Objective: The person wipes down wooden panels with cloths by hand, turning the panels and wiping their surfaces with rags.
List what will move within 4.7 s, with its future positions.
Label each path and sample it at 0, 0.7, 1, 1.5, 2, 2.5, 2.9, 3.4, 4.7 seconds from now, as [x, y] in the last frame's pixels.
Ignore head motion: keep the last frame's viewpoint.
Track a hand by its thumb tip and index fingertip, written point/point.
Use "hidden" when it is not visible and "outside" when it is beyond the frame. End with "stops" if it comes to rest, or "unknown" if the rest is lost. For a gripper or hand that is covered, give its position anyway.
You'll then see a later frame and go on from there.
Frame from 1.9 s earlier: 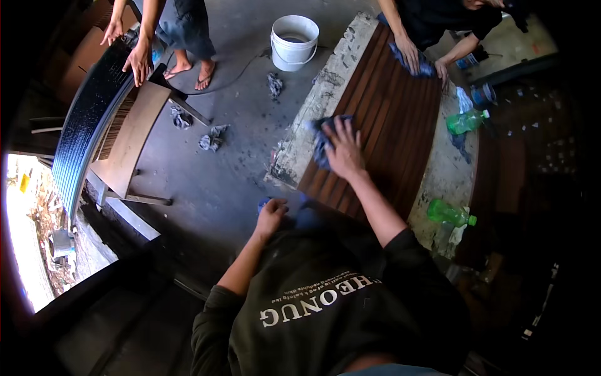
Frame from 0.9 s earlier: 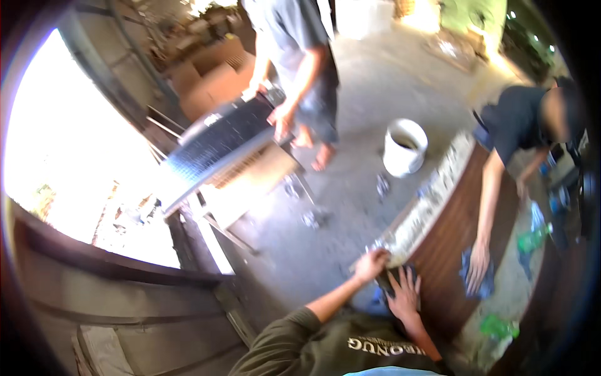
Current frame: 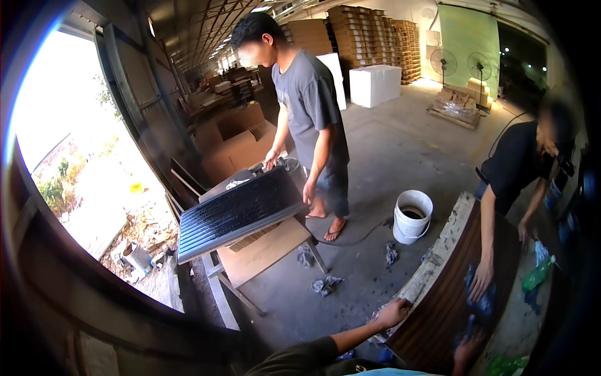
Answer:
dark blue rag: [467, 333] [466, 329] [437, 334] [435, 351] [415, 335] [444, 340] [495, 293] [489, 301] [512, 242]
left hand: [408, 308]/[409, 305] [416, 317]/[418, 302] [403, 307]/[404, 297] [411, 309]/[412, 296] [408, 310]/[410, 296] [407, 310]/[408, 298] [431, 299]/[423, 282] [432, 298]/[423, 282] [426, 308]/[427, 290]
right hand: [465, 337]/[477, 326] [462, 336]/[475, 330] [427, 343]/[444, 327] [425, 360]/[445, 349] [399, 347]/[418, 330] [431, 352]/[449, 336] [489, 296]/[502, 286] [482, 306]/[495, 295] [511, 243]/[514, 243]

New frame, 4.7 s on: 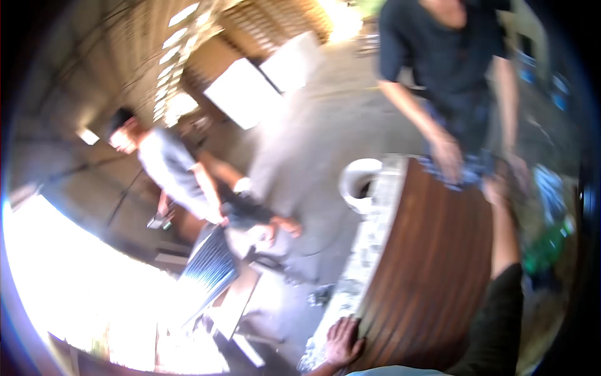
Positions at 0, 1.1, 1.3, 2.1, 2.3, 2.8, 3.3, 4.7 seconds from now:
dark blue rag: [486, 169] [465, 171] [459, 159] [412, 350] [449, 284] [423, 314] [384, 341] [427, 292]
right hand: [485, 173]/[491, 166] [472, 168]/[479, 151] [465, 166]/[472, 150] [408, 354]/[420, 335] [450, 290]/[464, 266] [425, 324]/[435, 297] [385, 353]/[389, 326] [421, 301]/[432, 277]

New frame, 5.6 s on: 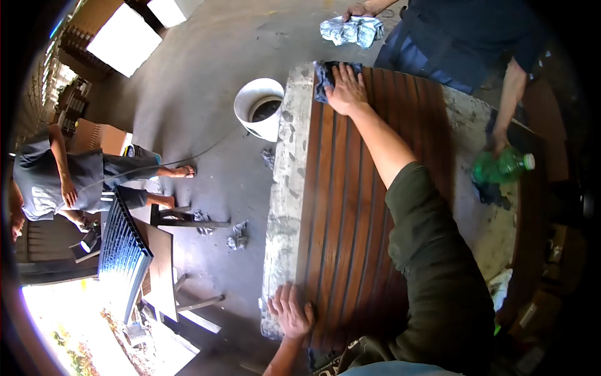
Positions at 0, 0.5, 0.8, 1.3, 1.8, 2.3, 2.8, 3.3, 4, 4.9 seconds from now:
dark blue rag: [335, 81] [318, 211] [326, 312] [343, 229] [347, 266] [418, 269] [397, 266] [459, 237] [476, 257] [476, 257]
stained white cloth: [500, 287] [500, 287] [500, 287] [500, 287] [500, 287] [500, 287] [500, 287] [500, 287] [486, 286] [403, 328]
left hand: [308, 303]/[293, 287] [309, 292]/[293, 276] [262, 310]/[253, 304] [292, 370]/[286, 365] [288, 359]/[283, 354] [272, 349]/[268, 343] [253, 344]/[250, 337] [252, 336]/[249, 328] [267, 323]/[264, 312] [272, 288]/[266, 276]
right hand: [327, 85]/[337, 66] [314, 233]/[314, 204] [333, 337]/[318, 322] [331, 258]/[339, 233] [334, 291]/[340, 273] [404, 292]/[423, 276] [385, 292]/[404, 276] [467, 264]/[487, 244] [499, 294]/[499, 292] [372, 348]/[392, 332]

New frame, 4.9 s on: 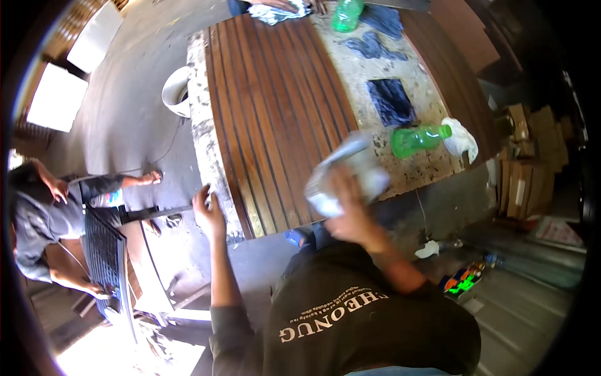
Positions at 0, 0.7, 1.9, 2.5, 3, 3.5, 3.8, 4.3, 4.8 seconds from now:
stained white cloth: [346, 177] [295, 149] [260, 68] [241, 78] [234, 67] [225, 53] [221, 29] [248, 64] [239, 21]
left hand: [213, 195]/[206, 186] [239, 188]/[227, 174] [247, 195]/[234, 183] [253, 204]/[239, 194] [264, 208]/[245, 193] [253, 196]/[236, 185] [253, 196]/[237, 185] [252, 199]/[237, 189] [252, 200]/[239, 190]
right hand: [329, 214]/[329, 176] [279, 156]/[286, 120] [239, 98]/[239, 69] [234, 89]/[234, 66] [230, 84]/[229, 61] [222, 72]/[222, 47] [205, 34]/[213, 21] [244, 84]/[243, 63] [235, 19]/[247, 7]

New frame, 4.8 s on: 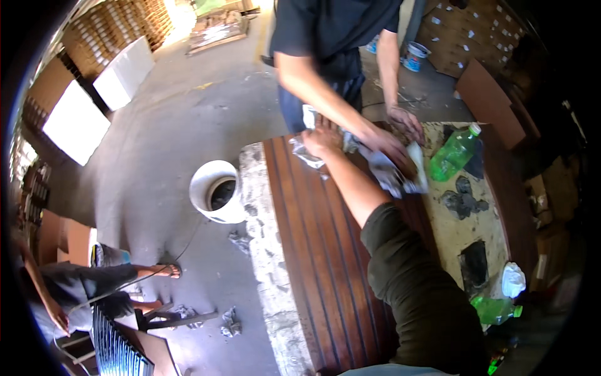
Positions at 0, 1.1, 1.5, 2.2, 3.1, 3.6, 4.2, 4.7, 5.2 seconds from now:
stained white cloth: [316, 141] [326, 297] outside [371, 373] [436, 330] outside [400, 368] outside [409, 356]
left hand: outside/[313, 366] outside outside [318, 372]/[302, 366] [313, 370]/[295, 362] stops
right hand: [305, 132]/[319, 114] [312, 305]/[293, 285] outside outside/[366, 371] [429, 334]/[438, 315] outside outside/[385, 375] outside/[395, 375] [396, 355]/[404, 351]

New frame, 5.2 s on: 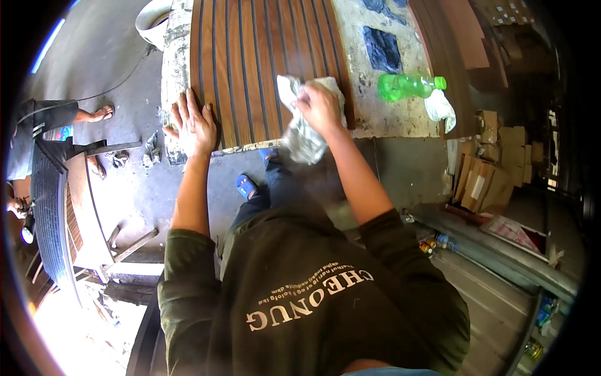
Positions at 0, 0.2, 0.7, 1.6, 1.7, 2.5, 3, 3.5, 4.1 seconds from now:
stained white cloth: [310, 115] [299, 124] [332, 89] [363, 119] [345, 124] [330, 123] [306, 115] [301, 52] [293, 62]
grooved brown wooden panel: [268, 56] [268, 56] [268, 56] [268, 56] [268, 56] [268, 56] [268, 56] [268, 56] [244, 26]
left hand: [205, 107]/[187, 93] [206, 111]/[187, 96] [205, 112]/[187, 97] [199, 112]/[182, 98] [200, 112]/[183, 98] [194, 124]/[186, 120] [169, 127]/[163, 134] [149, 139]/[143, 145] [135, 144]/[131, 155]
right hand: [293, 106]/[303, 103] [279, 135]/[288, 129] [317, 85]/[326, 74] [356, 106]/[360, 102] [345, 110]/[351, 106] [324, 112]/[338, 105] [301, 104]/[309, 99] [308, 36]/[306, 35] [299, 58]/[306, 52]

